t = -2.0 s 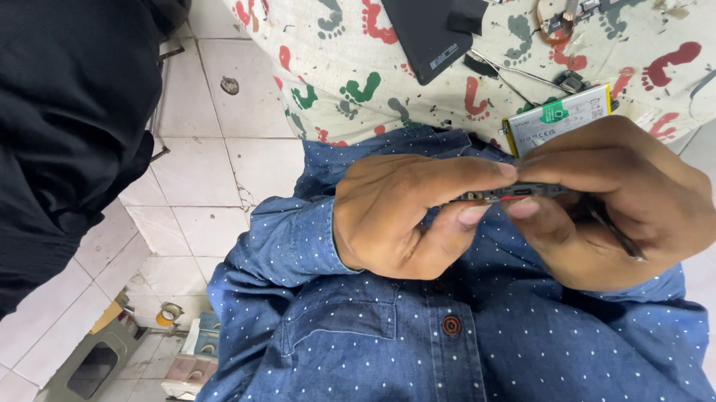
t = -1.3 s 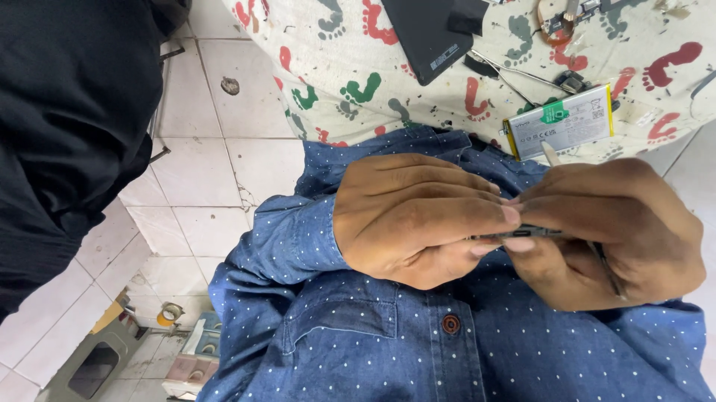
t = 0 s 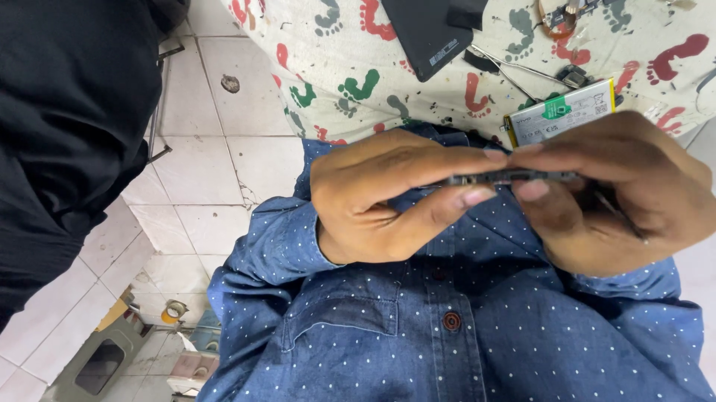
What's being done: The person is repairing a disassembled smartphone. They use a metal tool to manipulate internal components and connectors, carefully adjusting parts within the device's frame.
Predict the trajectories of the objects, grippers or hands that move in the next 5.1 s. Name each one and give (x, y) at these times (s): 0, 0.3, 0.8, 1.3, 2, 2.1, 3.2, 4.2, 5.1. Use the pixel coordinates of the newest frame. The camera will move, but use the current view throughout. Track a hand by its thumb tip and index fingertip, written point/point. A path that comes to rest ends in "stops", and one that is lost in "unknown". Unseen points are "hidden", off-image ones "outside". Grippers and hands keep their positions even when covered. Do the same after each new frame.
opened smartphone chassis: (515, 179) (487, 147) (495, 155) (493, 162) (553, 170) (538, 159) (519, 140) (498, 165) (504, 177)
metal tweezers: (621, 214) (583, 167) (596, 177) (636, 168) (693, 227) (696, 228) (673, 179) (624, 212) (602, 240)
left hand: (475, 191)/(480, 155) (474, 129)/(473, 97) (482, 146)/(480, 117) (479, 81)/(493, 60) (521, 162)/(529, 127) (515, 184)/(524, 144) (471, 130)/(502, 84) (487, 157)/(487, 117) (481, 184)/(478, 159)
right hand: (526, 172)/(541, 144) (516, 121)/(541, 99) (511, 129)/(547, 104) (551, 130)/(621, 51) (593, 159)/(618, 120) (593, 161)/(610, 129) (570, 114)/(592, 88) (534, 160)/(549, 134) (509, 178)/(530, 150)

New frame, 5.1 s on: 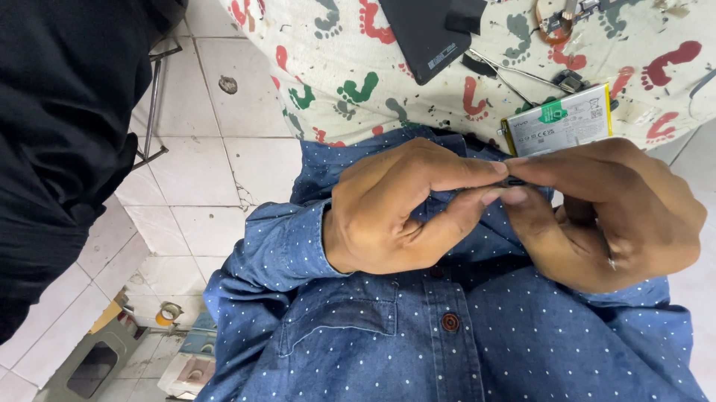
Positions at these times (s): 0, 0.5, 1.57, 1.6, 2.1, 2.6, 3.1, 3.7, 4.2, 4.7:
opened smartphone chassis: (509, 182) (515, 212) (325, 92) (326, 92) (341, 95) (352, 114) (396, 163) (426, 171) (428, 133) (475, 222)
metal tweezers: (604, 243) (604, 239) (512, 43) (513, 43) (502, 13) (484, 4) (595, 172) (569, 195) (588, 183) (595, 115)
left hand: (488, 188)/(486, 164) (471, 237)/(470, 187) (243, 50)/outside (243, 53)/outside (266, 62)/outside (289, 78)/(337, 7) (347, 129)/(424, 62) (374, 167)/(456, 76) (388, 170)/(447, 75) (483, 167)/(507, 149)
right hand: (513, 183)/(534, 156) (499, 189)/(517, 153) (514, 53)/(517, 42) (514, 53)/(518, 42) (500, 16)/(503, 8) (492, 4)/(501, 3) (483, 127)/(499, 113) (443, 144)/(478, 120) (452, 158)/(476, 120) (512, 158)/(532, 120)

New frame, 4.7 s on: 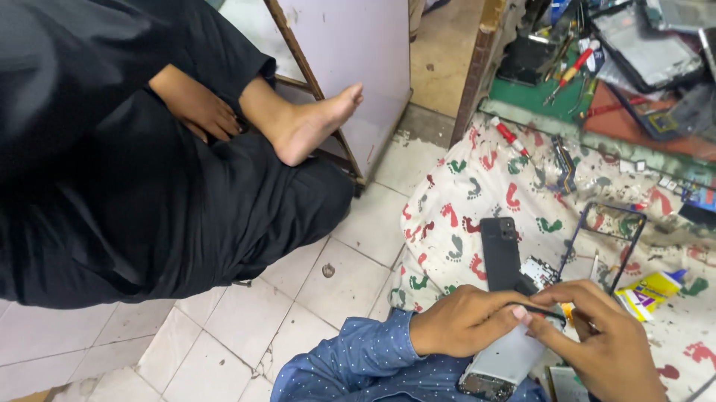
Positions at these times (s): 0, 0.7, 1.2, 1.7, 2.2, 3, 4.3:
opened smartphone chassis: (507, 355) (515, 316) (518, 287) (518, 261) (519, 249) (524, 246) (523, 221)
metal tweezers: (579, 303) (578, 275) (584, 236) hidden hidden hidden (583, 168)
left hand: (521, 315)/(531, 311) (515, 291)/(499, 289) (514, 259)/(490, 254) (523, 230)/(496, 229) (522, 215)/(498, 213) (521, 207)/(529, 202) (515, 152)/(555, 174)
right hand: (531, 321)/(542, 301) (533, 282)/(547, 269) (543, 250)/(555, 233) (543, 218)/(557, 201) (548, 204)/(556, 182) (548, 196)/(570, 180) (544, 171)/(552, 160)

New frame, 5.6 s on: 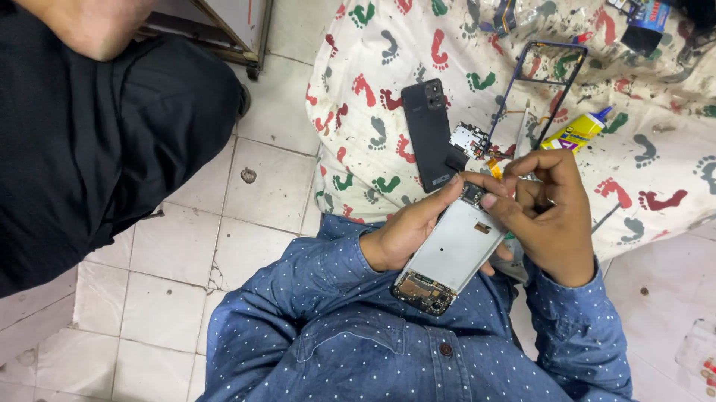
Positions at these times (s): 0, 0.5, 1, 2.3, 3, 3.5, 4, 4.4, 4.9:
opened smartphone chassis: (453, 248) (509, 320) (504, 331) (491, 334) (488, 345) (489, 343) (487, 345) (488, 346) (491, 350)
metal tweezers: (515, 197) hidden hidden (554, 329) (542, 329) (538, 328) (532, 329) (532, 328) (540, 330)
left hand: (454, 178)/(499, 196) (526, 260)/(546, 286) (516, 271)/(536, 300) (511, 276)/(521, 304) (511, 294)/(521, 323) (512, 295)/(521, 325) (512, 294)/(521, 326) (513, 298)/(521, 326) (515, 302)/(527, 329)
right hand: (501, 207)/(530, 179) (595, 324)/(565, 309) (566, 330)/(559, 309) (568, 353)/(573, 340) (550, 353)/(549, 334) (544, 352)/(545, 332) (543, 355)/(543, 334) (548, 351)/(546, 330) (551, 346)/(554, 333)

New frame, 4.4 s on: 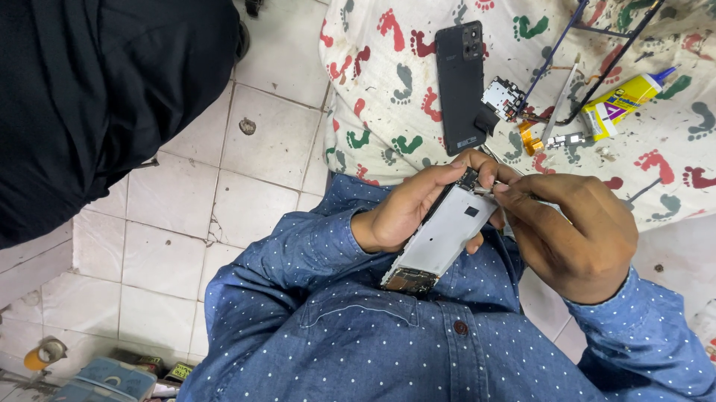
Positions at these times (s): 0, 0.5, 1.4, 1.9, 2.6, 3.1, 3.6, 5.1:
opened smartphone chassis: (441, 234) (446, 237) (465, 228) (488, 209) (479, 211) (445, 259) (479, 256) (536, 192)
metal tweezers: (490, 190) (500, 189) (502, 193) hidden hidden hidden (526, 315) (569, 252)
left hand: (458, 162)/(476, 193) (461, 166)/(485, 192) (474, 193)/(512, 194) (476, 214)/(509, 194) (465, 207)/(511, 197) (442, 267)/(470, 241) (475, 272)/(498, 231) (525, 204)/(590, 179)
right hand: (516, 209)/(506, 189) (519, 201)/(517, 188) (514, 213)/(527, 203) (509, 225)/(510, 214) (508, 229)/(510, 216) (465, 275)/(467, 271) (492, 265)/(487, 263) (551, 219)/(549, 208)

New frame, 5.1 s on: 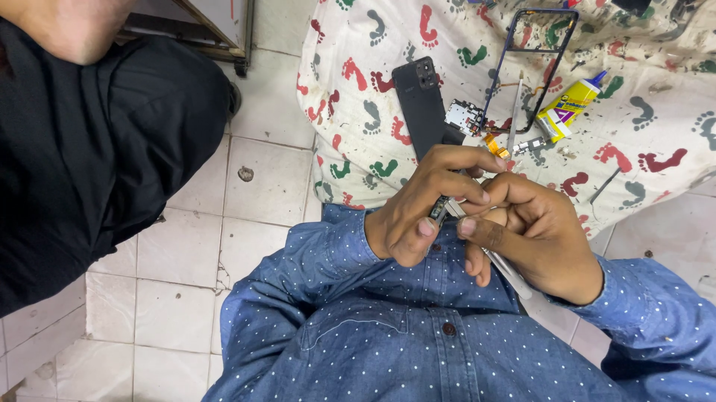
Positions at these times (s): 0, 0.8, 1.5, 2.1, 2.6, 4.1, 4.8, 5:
opened smartphone chassis: (441, 210) (442, 218) (441, 247) (434, 249) (429, 258) (449, 231) (432, 232) (428, 222)
metal tweezers: (492, 255) (506, 278) (470, 213) (481, 196) (478, 216) (472, 236) (501, 283) (496, 276)
left hand: (429, 220)/(482, 194) (443, 242)/(459, 211) (409, 168)/(437, 195) (421, 163)/(447, 202) (430, 182)/(461, 206) (432, 245)/(458, 215) (433, 255)/(452, 218) (418, 232)/(450, 214)
right hand: (473, 229)/(472, 220) (476, 236)/(466, 229) (504, 232)/(491, 213) (509, 219)/(496, 195) (509, 233)/(494, 207) (479, 250)/(490, 229) (487, 256)/(484, 244) (483, 250)/(480, 238)

